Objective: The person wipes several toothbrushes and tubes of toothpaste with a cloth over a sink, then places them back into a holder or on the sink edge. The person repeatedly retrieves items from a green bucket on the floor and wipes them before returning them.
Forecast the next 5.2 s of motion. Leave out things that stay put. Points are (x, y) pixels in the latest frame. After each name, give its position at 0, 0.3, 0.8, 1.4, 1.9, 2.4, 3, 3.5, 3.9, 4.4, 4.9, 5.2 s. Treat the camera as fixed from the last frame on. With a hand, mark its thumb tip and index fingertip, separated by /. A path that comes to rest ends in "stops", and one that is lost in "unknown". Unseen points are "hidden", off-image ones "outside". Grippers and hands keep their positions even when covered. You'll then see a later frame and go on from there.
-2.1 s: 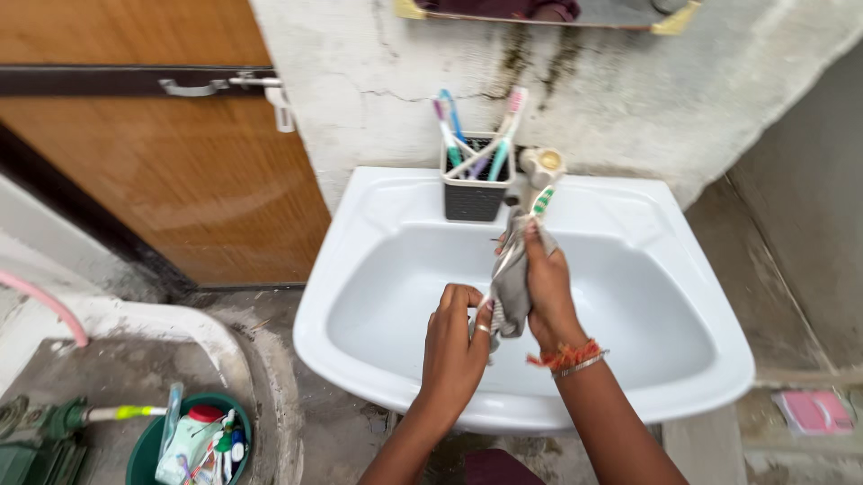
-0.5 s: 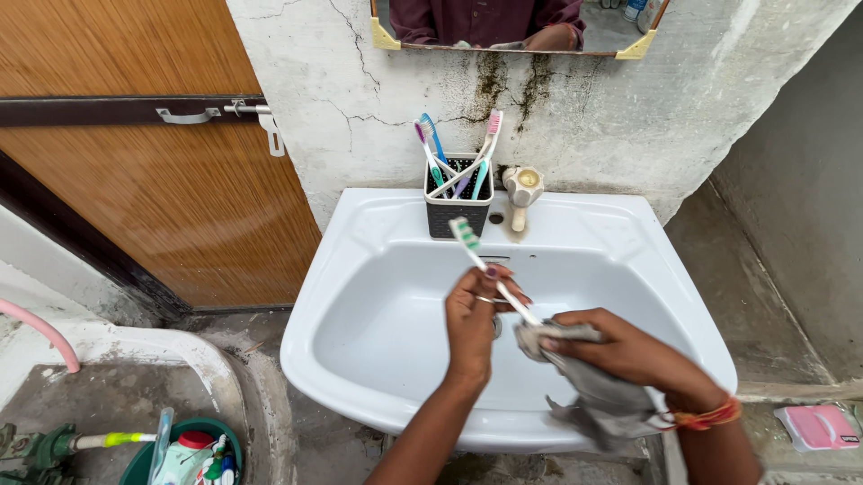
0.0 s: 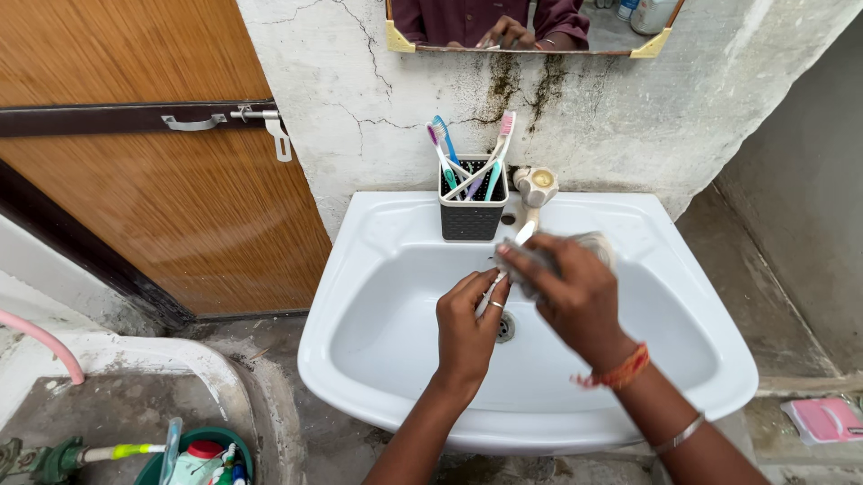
grey cloth: (560, 259) (537, 273) (487, 322) (515, 182) (533, 205) (482, 224) (229, 399) outside outside outside outside (237, 428)
white toothbrush with green bristles: (504, 269) (486, 265) (471, 261) (491, 118) (496, 150) (502, 166) stops
green and purple toothbrush: outside outside outside outside outside outside outside outside outside outside (239, 430) (288, 341)
left hand: (508, 281)/(505, 270) (482, 278)/(479, 265) (468, 241)/(482, 249) (492, 112)/(486, 106) (493, 153)/(495, 140) (448, 213)/(452, 183) (178, 477)/(128, 454) outside outside outside outside (221, 460)/(222, 456)
right hand: (517, 268)/(500, 244) (506, 276)/(480, 252) (476, 275)/(467, 286) (499, 162)/(503, 151) (513, 187)/(509, 177) (481, 227)/(472, 204) (200, 446)/(154, 443) outside outside outside (162, 458)/(171, 465) (238, 351)/(210, 359)

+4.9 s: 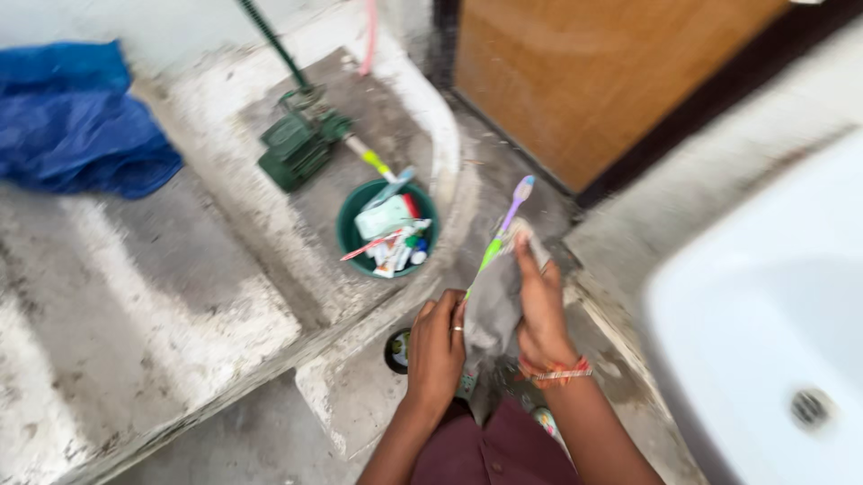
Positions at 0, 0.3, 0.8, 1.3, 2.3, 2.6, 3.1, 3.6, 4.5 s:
grey cloth: (496, 299) (657, 290) outside outside outside outside outside outside outside
green and purple toothbrush: (498, 240) (624, 216) outside outside outside outside outside outside outside
left hand: (463, 306)/(463, 304) (586, 290)/(585, 287) outside outside outside outside outside outside outside
right hand: (521, 233)/(502, 239) (750, 226)/(684, 201) outside outside outside outside outside outside outside

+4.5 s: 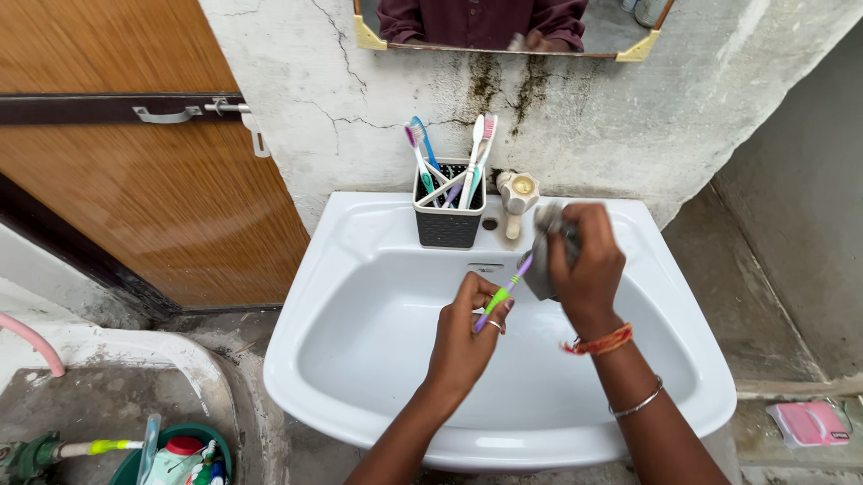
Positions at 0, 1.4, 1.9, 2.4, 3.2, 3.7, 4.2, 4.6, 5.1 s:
grey cloth: (549, 256) (443, 249) (247, 350) (142, 440) outside outside (275, 393) (516, 283) (622, 276)
green and purple toothbrush: (502, 294) (444, 190) stops
red and white toothbrush: outside outside outside outside outside (139, 466) (326, 328) (482, 277) (535, 281)
left hand: (505, 305)/(495, 303) (372, 259)/(371, 240) (200, 374)/(168, 346) outside outside outside (257, 418)/(253, 366) (464, 345)/(472, 293) (547, 331)/(553, 287)
right hand: (554, 232)/(564, 217) (400, 208)/(412, 203) (171, 353)/(183, 330) outside/(25, 475) outside (95, 447)/(108, 447) (240, 333)/(239, 320) (512, 239)/(499, 207) (621, 252)/(600, 218)

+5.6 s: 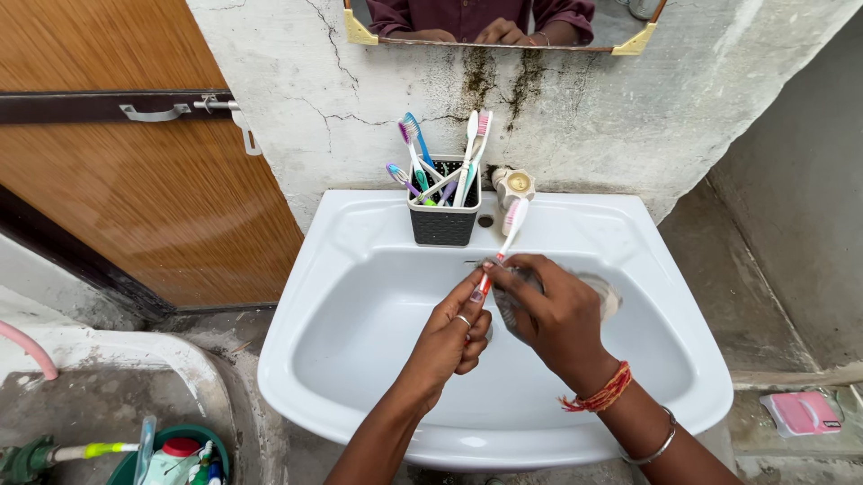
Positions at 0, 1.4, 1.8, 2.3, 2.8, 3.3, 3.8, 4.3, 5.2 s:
grey cloth: (533, 296) (514, 318) (529, 320) (517, 363) (506, 303) (481, 331) (514, 361) (493, 356) (512, 253)
red and white toothbrush: (495, 264) (510, 261) (535, 249) (467, 245) (479, 254) (469, 258) (445, 272) (428, 251) (444, 163)
left hand: (479, 299)/(488, 265) (488, 304)/(486, 281) (480, 287)/(487, 266) (464, 222)/(481, 223) (481, 243)/(502, 238) (471, 249)/(483, 240) (434, 254)/(451, 244) (433, 253)/(446, 249) (448, 180)/(431, 134)
right hand: (515, 286)/(492, 260) (518, 253)/(494, 250) (527, 263)/(505, 264) (476, 325)/(482, 327) (515, 226)/(524, 215) (472, 277)/(455, 267) (476, 319)/(473, 315) (462, 315)/(469, 321) (480, 213)/(491, 210)

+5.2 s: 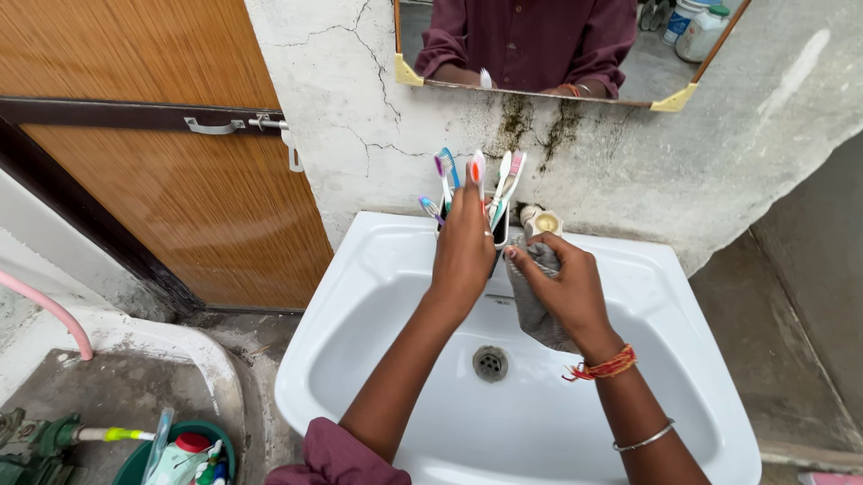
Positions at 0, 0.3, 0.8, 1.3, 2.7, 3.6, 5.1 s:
grey cloth: (539, 296) (525, 287) (495, 297) (351, 326) (227, 433) outside (574, 386)
green plastic tap nozzle: hidden hidden hidden hidden hidden outside (577, 322)
left hand: (483, 216)/(470, 171) (489, 240)/(462, 176) (456, 278)/(456, 221) (245, 369)/(224, 322) outside outside (562, 360)/(569, 291)
right hand: (511, 253)/(522, 250) (498, 249)/(505, 229) (468, 266)/(469, 244) (247, 353)/(247, 328) (188, 481)/(179, 484) (48, 470)/(71, 436) (609, 316)/(564, 320)

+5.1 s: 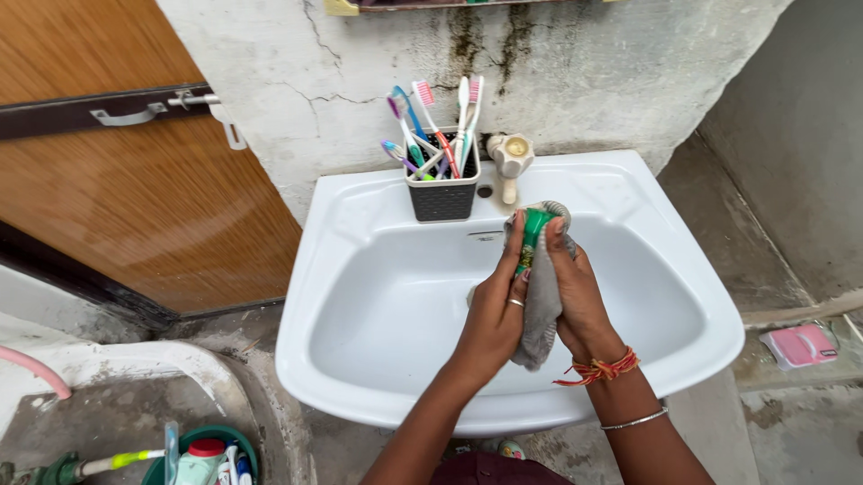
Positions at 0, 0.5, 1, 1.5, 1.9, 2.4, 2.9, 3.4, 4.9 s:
grey cloth: (539, 296) (552, 292) (555, 325) (572, 260) (594, 277) (569, 280) (561, 266) (539, 256) (548, 252)
green plastic tap nozzle: (531, 237) (545, 242) (545, 234) (547, 233) (530, 266) (516, 230) (517, 228) (511, 212) (512, 206)
left hand: (523, 274)/(517, 208) (536, 254)/(536, 224) (551, 218)/(565, 213) (538, 215)/(545, 216) (533, 237)/(537, 265) (518, 222)/(518, 217) (513, 236)/(505, 214) (509, 223)/(500, 202) (541, 211)/(496, 195)
right hand: (559, 225)/(521, 239) (541, 258)/(535, 247) (543, 277)/(529, 278) (567, 211)/(563, 209) (553, 265)/(543, 256) (583, 206)/(572, 215) (523, 222)/(527, 226) (514, 208)/(512, 211) (520, 201)/(515, 208)

